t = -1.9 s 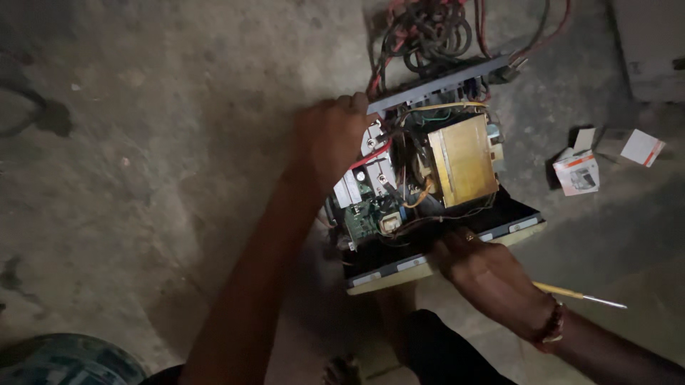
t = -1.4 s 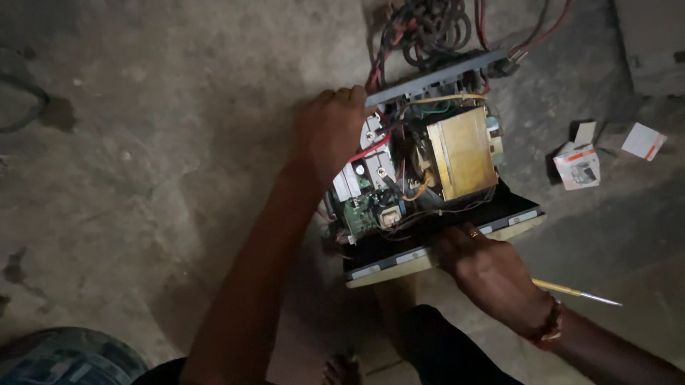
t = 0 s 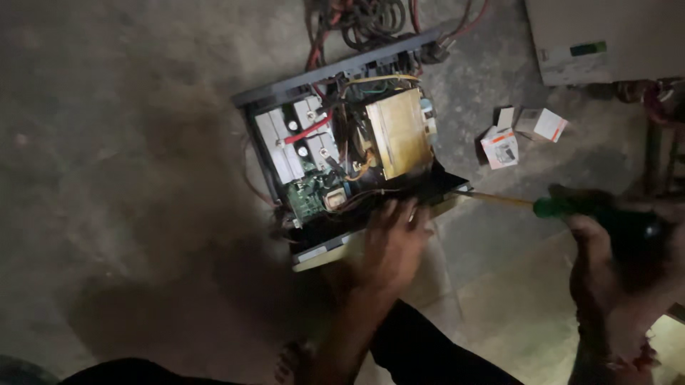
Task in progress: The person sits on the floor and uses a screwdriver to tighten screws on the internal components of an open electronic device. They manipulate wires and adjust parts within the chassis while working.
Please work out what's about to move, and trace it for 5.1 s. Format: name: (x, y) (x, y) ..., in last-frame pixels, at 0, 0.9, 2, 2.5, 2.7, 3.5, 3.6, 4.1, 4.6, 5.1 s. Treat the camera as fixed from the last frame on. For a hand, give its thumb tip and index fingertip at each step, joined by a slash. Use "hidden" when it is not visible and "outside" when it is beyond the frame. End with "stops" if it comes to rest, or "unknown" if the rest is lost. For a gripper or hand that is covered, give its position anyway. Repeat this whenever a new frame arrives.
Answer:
green-handled screwdriver with yellow shaft: (546, 207) (557, 235) (545, 227) (505, 234) (506, 234) (561, 275) (567, 279) (564, 259) (554, 249) (592, 211)
open inverter chassis with yellow transformer: (348, 152) (350, 144) (350, 153) (342, 158) (345, 158) (347, 147) (348, 143) (313, 120) (355, 107) (318, 115)
left hand: (428, 233)/(420, 205) (458, 198)/(460, 181) (410, 204)/(415, 184) (410, 207)/(415, 193) (411, 205)/(417, 192) (415, 201)/(406, 195) (411, 200)/(403, 192) (370, 181)/(363, 175) (383, 161)/(373, 144) (348, 152)/(354, 130)
right hand: (578, 211)/(611, 207) (588, 257)/(588, 227) (546, 239)/(541, 225) (509, 248)/(504, 232) (504, 246)/(498, 229) (546, 262)/(552, 276) (550, 262)/(557, 273) (555, 256)/(567, 262) (535, 260)/(533, 267) (590, 233)/(601, 226)

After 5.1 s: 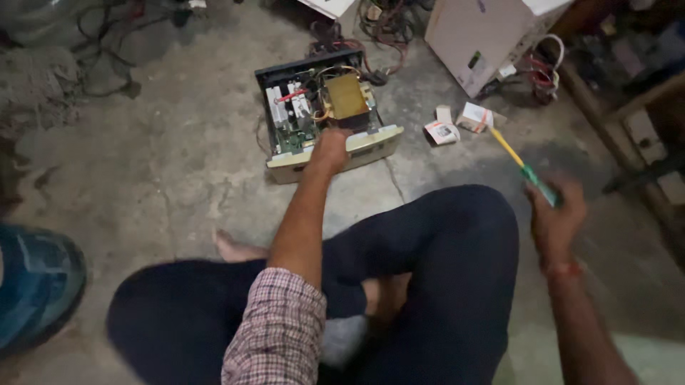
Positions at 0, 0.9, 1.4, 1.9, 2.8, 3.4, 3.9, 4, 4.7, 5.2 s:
green-handled screwdriver with yellow shaft: (526, 170) (411, 72) (405, 74) (395, 78) (391, 76) (388, 75) (391, 74) (384, 75) (398, 77) (395, 72)
open inverter chassis with yellow transformer: (323, 115) (309, 84) (309, 81) (311, 79) (304, 79) (300, 81) (306, 66) stops
left hand: (345, 151)/(350, 138) (382, 134)/(382, 114) (380, 134)/(384, 113) (380, 133)/(383, 116) (382, 130)/(381, 115) (391, 107)/(396, 101) (386, 108)/(384, 97) (382, 102)/(376, 99) (378, 104)/(385, 97) (375, 99)/(375, 92)
right hand: (532, 189)/(541, 185) (419, 55)/(438, 33) (407, 57)/(430, 36) (392, 59)/(410, 62) (434, 30)/(423, 70) (403, 67)/(390, 63) (379, 76)/(395, 63) (374, 85)/(386, 77) (389, 87)/(385, 83) (382, 80)/(384, 78)

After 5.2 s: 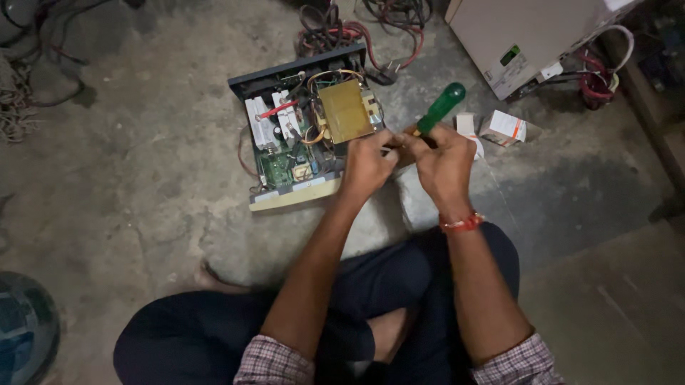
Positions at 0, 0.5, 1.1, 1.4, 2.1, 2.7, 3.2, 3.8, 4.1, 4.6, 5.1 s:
green-handled screwdriver with yellow shaft: (425, 126) (422, 125) (411, 125) (419, 124) (441, 116) (393, 137) (388, 141) (377, 131) (373, 146) (375, 136) (370, 132)
left hand: (396, 150)/(395, 141) (393, 152)/(397, 144) (392, 148)/(396, 139) (387, 157)/(392, 145) (370, 156)/(374, 147) (330, 137)/(337, 139) (355, 135)/(355, 123) (380, 141)/(395, 118) (383, 143)/(379, 117) (394, 126)/(388, 101) (372, 129)/(371, 102)
right hand: (408, 136)/(410, 133) (405, 141)/(407, 126) (399, 146)/(403, 130) (407, 140)/(409, 127) (417, 130)/(429, 114) (374, 148)/(388, 137) (369, 153)/(383, 141) (364, 159)/(366, 146) (370, 165)/(377, 161) (367, 159)/(371, 155) (363, 160)/(360, 149)

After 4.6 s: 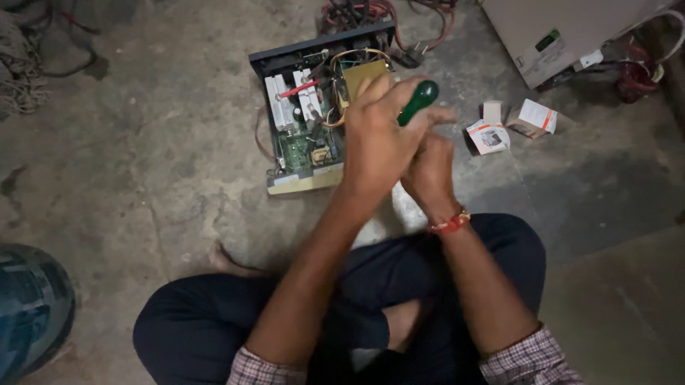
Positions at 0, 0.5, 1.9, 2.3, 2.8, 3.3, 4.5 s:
green-handled screwdriver with yellow shaft: (406, 117) (402, 112) (409, 112) (406, 117) (401, 118) (421, 100) (416, 113)
left hand: (429, 105)/(425, 78) (406, 107)/(408, 78) (426, 118)/(423, 93) (442, 119)/(409, 90) (435, 105)/(405, 90) (430, 105)/(434, 71) (435, 124)/(436, 80)
right hand: (394, 142)/(398, 138) (390, 142)/(389, 130) (402, 142)/(399, 136) (403, 144)/(402, 143) (403, 142)/(403, 130) (407, 138)/(404, 128) (409, 146)/(407, 148)

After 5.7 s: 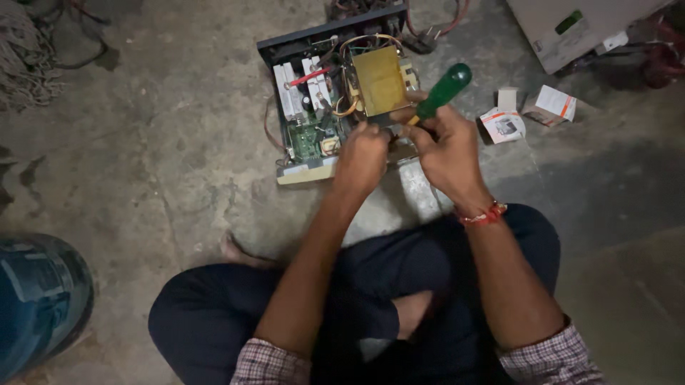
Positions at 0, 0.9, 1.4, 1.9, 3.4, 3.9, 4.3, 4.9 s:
green-handled screwdriver with yellow shaft: (426, 109) (428, 113) (422, 115) (402, 113) (395, 136) (370, 132) (359, 125) (356, 127)
left hand: (379, 146)/(386, 140) (386, 200)/(388, 202) (377, 202)/(381, 198) (379, 125)/(378, 73) (375, 140)/(400, 114) (398, 135)/(357, 106) (374, 134)/(363, 104) (366, 144)/(375, 120)
right hand: (407, 127)/(410, 94) (397, 123)/(407, 114) (398, 126)/(407, 114) (370, 140)/(387, 111) (364, 159)/(370, 152) (368, 154)/(371, 148) (366, 163)/(369, 161) (364, 160)/(359, 142)

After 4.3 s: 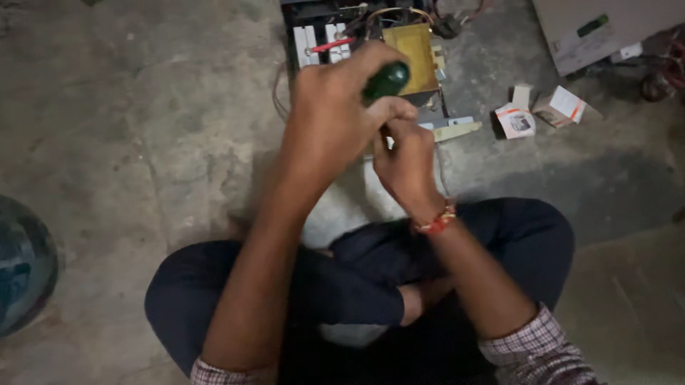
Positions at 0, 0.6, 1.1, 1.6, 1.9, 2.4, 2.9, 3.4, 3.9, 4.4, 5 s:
green-handled screwdriver with yellow shaft: (379, 90) (376, 92) (360, 93) (365, 88) (369, 96) (383, 93) (388, 101) (475, 66) (492, 64) (373, 115) (356, 112)
left hand: (402, 101)/(397, 65) (388, 112)/(402, 85) (399, 105)/(384, 75) (377, 97)/(355, 76) (383, 107)/(411, 63) (387, 112)/(368, 64) (345, 136)/(351, 122) (366, 165)/(368, 164) (369, 166)/(374, 166) (334, 85)/(342, 49) (364, 116)/(375, 80)
right hand: (375, 134)/(379, 132) (376, 131)/(374, 109) (369, 126)/(364, 108) (367, 121)/(368, 99) (370, 120)/(368, 104) (373, 120)/(373, 102) (369, 119)/(369, 98) (434, 85)/(447, 61) (453, 76)/(466, 61) (341, 124)/(358, 109) (341, 127)/(352, 112)

